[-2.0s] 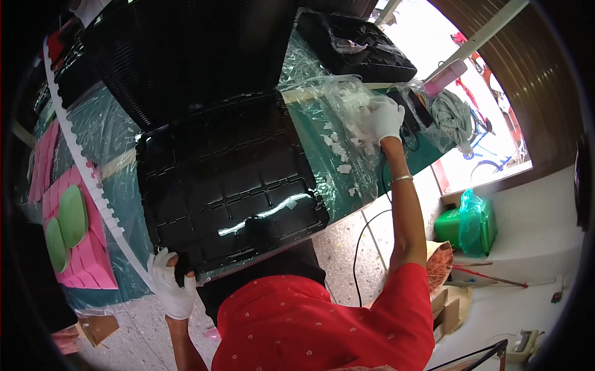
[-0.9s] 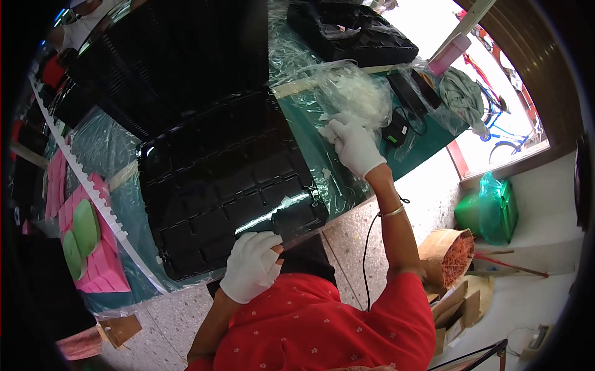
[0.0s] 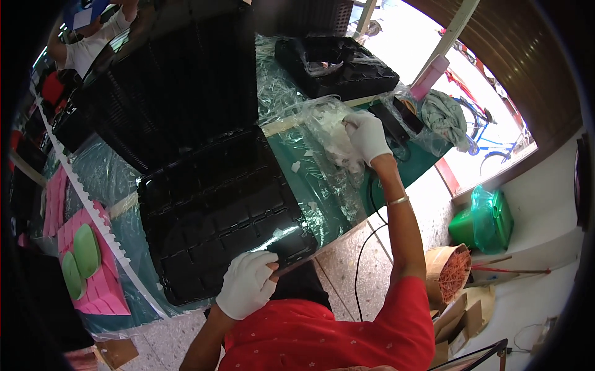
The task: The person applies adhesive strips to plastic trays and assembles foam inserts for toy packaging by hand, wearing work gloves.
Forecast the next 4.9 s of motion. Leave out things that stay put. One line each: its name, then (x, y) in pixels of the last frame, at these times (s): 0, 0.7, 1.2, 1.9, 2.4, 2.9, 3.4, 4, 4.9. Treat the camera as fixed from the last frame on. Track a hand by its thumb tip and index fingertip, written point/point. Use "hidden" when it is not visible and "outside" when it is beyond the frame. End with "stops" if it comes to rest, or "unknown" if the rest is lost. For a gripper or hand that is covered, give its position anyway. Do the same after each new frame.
left hand: (272, 278)/(275, 265) (314, 159)/(317, 157) (316, 161)/(319, 156) (309, 208)/(311, 201) (308, 197)/(309, 196) (340, 124)/(341, 110) (335, 133)/(334, 130) (310, 136)/(308, 134) (316, 135)/(314, 133)
right hand: (347, 123)/(344, 120) (334, 136)/(333, 135) (337, 127)/(336, 125) (326, 126)/(344, 126) (342, 134)/(349, 113) (340, 139)/(345, 119) (416, 112)/(369, 112) (350, 193)/(344, 183) (324, 176)/(322, 174)

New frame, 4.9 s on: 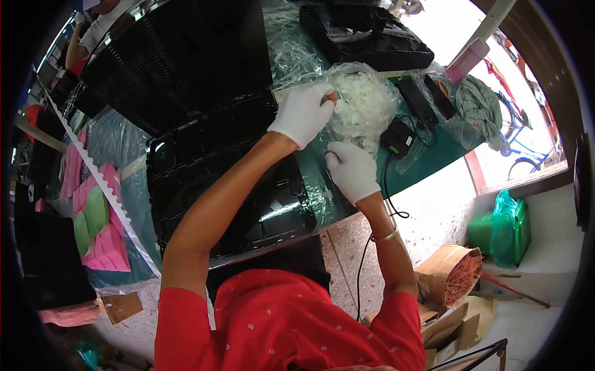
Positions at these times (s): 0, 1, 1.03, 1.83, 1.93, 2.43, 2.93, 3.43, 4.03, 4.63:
green plastic dish: (82, 233) (82, 233) (82, 233) (82, 233) (82, 233) (82, 233) (82, 233) (88, 231) (88, 244) (115, 196)
green plastic dish: (97, 210) (97, 210) (97, 210) (97, 210) (97, 210) (97, 210) (102, 208) (115, 184) (100, 203) (233, 141)
left hand: (329, 105)/(328, 102) (214, 198)/(216, 186) (204, 201)/(206, 190) (148, 249)/(142, 239) (145, 253)/(138, 244) (112, 249)/(104, 243) (112, 254)/(100, 254) (101, 242)/(97, 238) (109, 272)/(101, 266) (152, 255)/(143, 255)
right hand: (335, 151)/(334, 149) (332, 200)/(331, 194) (335, 200)/(334, 195) (299, 168)/(298, 155) (301, 174)/(297, 160) (145, 263)/(136, 255) (123, 216)/(123, 211) (131, 200)/(136, 194) (96, 246)/(106, 238) (287, 162)/(270, 165)

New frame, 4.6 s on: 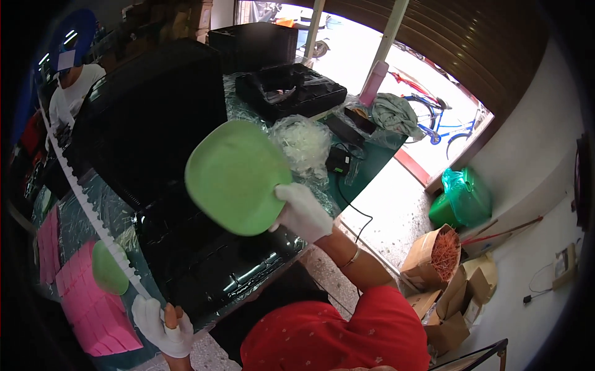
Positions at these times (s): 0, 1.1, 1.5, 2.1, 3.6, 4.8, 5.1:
green plastic dish: (109, 267) (109, 267) (109, 267) (109, 267) (109, 267) (122, 255) (90, 286)
green plastic dish: (239, 177) hidden hidden hidden hidden (384, 139) (384, 139)
pink slotted foam sheet: hidden hidden hidden (92, 305) (93, 309) (201, 218) (216, 242)
left hand: (171, 308)/(168, 301) (171, 302)/(162, 296) (114, 325)/(108, 322) (106, 320)/(105, 318) (83, 324)/(85, 320) (115, 277)/(116, 284) (94, 309)/(91, 314)
right hand: (276, 188)/(262, 197) (385, 139)/(380, 136) (159, 317)/(149, 311) (110, 298)/(112, 295) (92, 286)/(103, 287) (239, 215)/(231, 202) (221, 245)/(222, 253)

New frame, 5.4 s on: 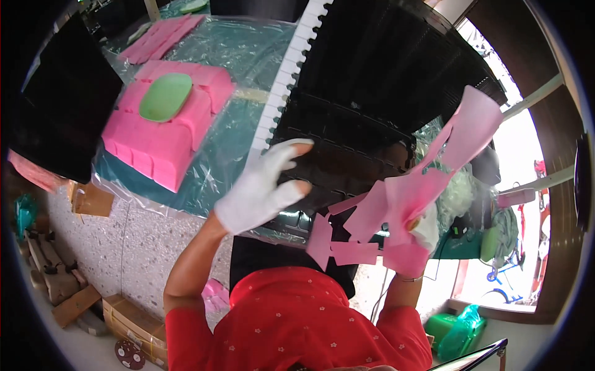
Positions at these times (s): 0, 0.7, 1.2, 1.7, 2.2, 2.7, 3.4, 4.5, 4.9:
pink slotted foam sheet: (404, 204) (415, 191) (338, 178) (339, 176) (336, 173) (343, 176) (340, 177) stops
left hand: (305, 181)/(301, 143) (354, 186)/(366, 177) (283, 161)/(285, 161) (285, 157)/(282, 156) (279, 154)/(276, 145) (279, 153)/(277, 149) (278, 155)/(275, 146) (275, 155)/(272, 149) (283, 157)/(279, 153)
right hand: (402, 217)/(398, 213) (444, 197)/(452, 186) (381, 191)/(382, 185) (396, 181)/(403, 177) (399, 185)/(390, 178) (398, 181)/(399, 183) (397, 186)/(402, 188) (398, 183)/(402, 185) (403, 185)/(405, 186)

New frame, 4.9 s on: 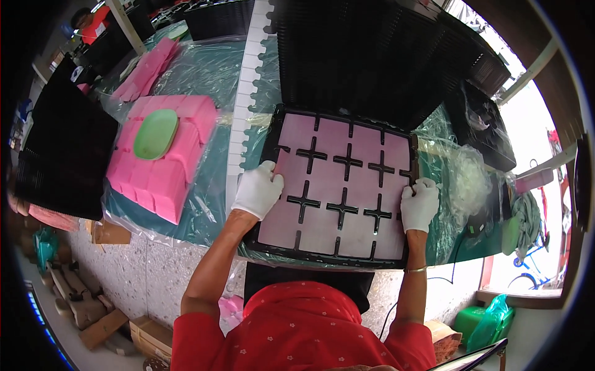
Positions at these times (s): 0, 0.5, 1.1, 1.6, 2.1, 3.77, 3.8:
left hand: (277, 176)/(274, 171) (278, 175)/(275, 170) (272, 173)/(269, 166) (276, 179)/(272, 173) (273, 175)/(267, 162) (262, 188)/(260, 167) (261, 190)/(259, 168)
right hand: (410, 188)/(413, 189) (410, 187)/(413, 189) (406, 188)/(411, 190) (409, 191)/(412, 192) (411, 183)/(417, 183) (398, 242)/(404, 234) (395, 246)/(401, 238)

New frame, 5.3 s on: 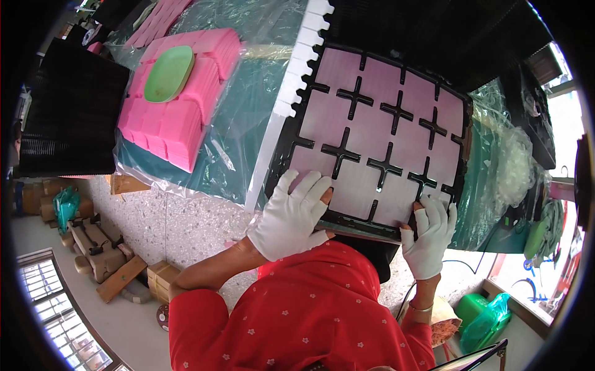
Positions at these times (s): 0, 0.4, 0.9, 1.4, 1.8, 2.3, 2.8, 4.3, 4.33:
pink slotted foam sheet: (381, 139) (381, 142) (376, 139) (378, 140) (374, 138) (378, 142) (379, 140) (369, 133) (369, 133)
left hand: (326, 236)/(323, 195) (326, 223)/(305, 176) (342, 170)/(311, 129) (370, 130)/(349, 87) (351, 123)/(323, 87) (363, 111)/(350, 78) (356, 108)/(335, 75) (319, 54)/(316, 47) (320, 54)/(316, 47)

